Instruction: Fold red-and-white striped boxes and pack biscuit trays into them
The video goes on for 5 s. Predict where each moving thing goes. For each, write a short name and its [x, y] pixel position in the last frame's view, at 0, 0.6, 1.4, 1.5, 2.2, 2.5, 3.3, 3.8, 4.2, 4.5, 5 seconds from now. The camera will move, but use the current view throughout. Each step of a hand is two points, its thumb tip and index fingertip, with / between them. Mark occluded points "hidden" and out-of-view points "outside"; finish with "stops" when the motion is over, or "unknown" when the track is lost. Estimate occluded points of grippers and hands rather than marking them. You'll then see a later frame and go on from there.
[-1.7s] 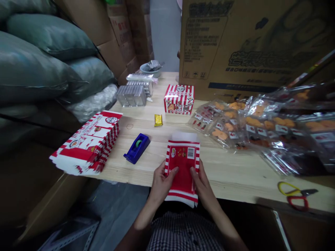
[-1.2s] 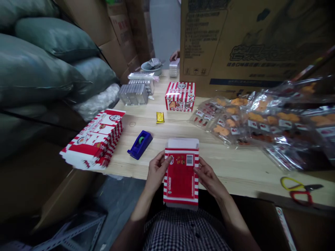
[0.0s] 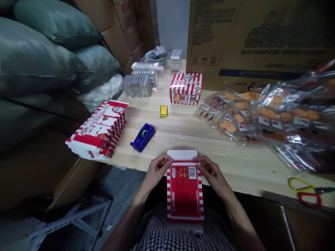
red-and-white striped flat box with barcode: [185, 191] [184, 190] [183, 193] [183, 193] [184, 196] [185, 193] [187, 192] [186, 199] [184, 198] stops
left hand: [172, 161]/[172, 165] [172, 158]/[169, 146] [180, 160]/[177, 153] [181, 160]/[178, 154] [175, 163]/[181, 161] [177, 162]/[181, 160] [179, 164]/[183, 163] [175, 173]/[182, 165] [174, 173]/[181, 166] [174, 173]/[180, 163] [172, 170]/[178, 165]
right hand: [198, 165]/[194, 161] [195, 159]/[199, 147] [191, 162]/[188, 157] [191, 162]/[187, 155] [194, 166]/[192, 167] [194, 164]/[190, 161] [194, 164]/[192, 164] [197, 173]/[190, 166] [195, 172]/[190, 166] [195, 175]/[192, 168] [194, 173]/[194, 172]

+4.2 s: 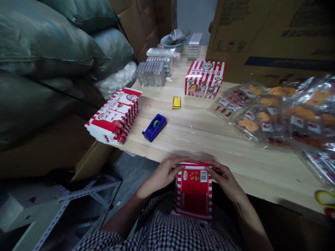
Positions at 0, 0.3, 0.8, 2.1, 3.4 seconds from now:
red-and-white striped flat box with barcode: [194, 191] [195, 191] [194, 189] [187, 178] [191, 155]
left hand: [185, 166]/[192, 159] [185, 165]/[191, 156] [183, 162]/[189, 158] [147, 130]/[147, 133] [192, 146]/[177, 128]
right hand: [207, 168]/[201, 161] [206, 170]/[203, 163] [206, 168]/[206, 167] [205, 162]/[202, 158] [204, 160]/[198, 152]

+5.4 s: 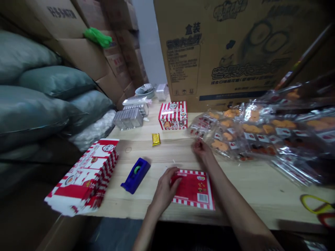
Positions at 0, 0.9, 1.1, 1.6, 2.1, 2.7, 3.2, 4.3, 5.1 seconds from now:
red-and-white striped flat box with barcode: [192, 188] [188, 212] [188, 212] [180, 197] [184, 195] [187, 201] [186, 201] [190, 193] [193, 191]
clear plastic-wrapped biscuit tray: [203, 125] [172, 163] [176, 177] [132, 183] [142, 201] [150, 209] [156, 211] hidden [165, 190]
left hand: [180, 179]/[182, 170] [155, 183]/[157, 175] [145, 198]/[144, 179] [117, 214]/[111, 202] [123, 217]/[114, 204] [130, 220]/[136, 196] [139, 219]/[145, 196] unknown
right hand: [199, 132]/[196, 132] [194, 185]/[192, 171] [189, 181]/[186, 171] [179, 209]/[176, 169] [187, 211]/[174, 177] [189, 219]/[172, 184] [190, 218]/[172, 186] [194, 214]/[176, 186] [195, 211]/[178, 185]

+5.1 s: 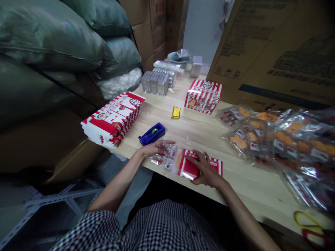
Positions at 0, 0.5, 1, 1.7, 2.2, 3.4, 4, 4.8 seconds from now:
red-and-white striped flat box with barcode: [200, 167] [199, 168] [194, 164] [199, 157] [216, 170] [208, 166] stops
clear plastic-wrapped biscuit tray: [169, 158] [168, 157] [172, 152] [200, 142] [221, 163] [211, 157] [211, 162] [212, 157]
left hand: [169, 156]/[175, 145] [165, 155]/[164, 151] [175, 154]/[173, 148] [197, 160]/[205, 145] [207, 173]/[225, 169] [198, 149]/[198, 145] [194, 152]/[198, 151] [200, 150]/[202, 143]
right hand: [194, 182]/[186, 158] [192, 180]/[186, 156] [185, 176]/[185, 150] [185, 164]/[211, 148] [226, 172]/[229, 164] [240, 171]/[239, 162] [237, 169]/[227, 159] [228, 162]/[227, 156]

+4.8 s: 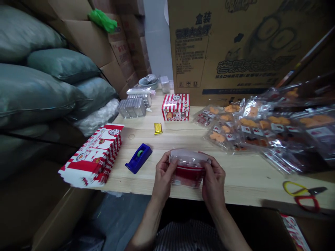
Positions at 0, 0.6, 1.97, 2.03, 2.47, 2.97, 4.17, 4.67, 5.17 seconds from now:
red-and-white striped flat box with barcode: [187, 169] [187, 169] [183, 198] [183, 201] [184, 203] [186, 218] stops
left hand: [176, 159]/[177, 152] [180, 159]/[179, 155] [175, 167]/[175, 158] [174, 168]/[175, 160] [173, 173]/[174, 169] [172, 185]/[175, 177] [179, 181]/[181, 177] [179, 183]/[181, 179] [174, 183]/[180, 175]
right hand: [203, 160]/[201, 155] [203, 160]/[201, 155] [194, 173]/[193, 167] [193, 173]/[192, 167] unknown

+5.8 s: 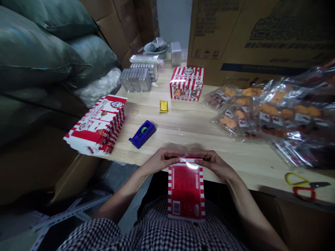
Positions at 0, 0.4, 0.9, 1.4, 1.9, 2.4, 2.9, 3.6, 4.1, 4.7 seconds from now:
left hand: [181, 161]/[186, 155] [183, 157]/[186, 154] [185, 162]/[185, 162] [185, 161]/[183, 163] [183, 164]/[184, 165] [181, 160]/[180, 161] [192, 160]/[184, 160] [187, 158]/[188, 163] [176, 166]/[181, 160] [175, 162]/[179, 160]
right hand: [195, 161]/[190, 156] [193, 158]/[192, 156] [193, 162]/[192, 161] [192, 161]/[190, 161] [198, 165]/[190, 160] [192, 161]/[188, 158] [194, 160]/[190, 157] [201, 164]/[193, 159] [203, 167]/[197, 163] [191, 162]/[188, 162]

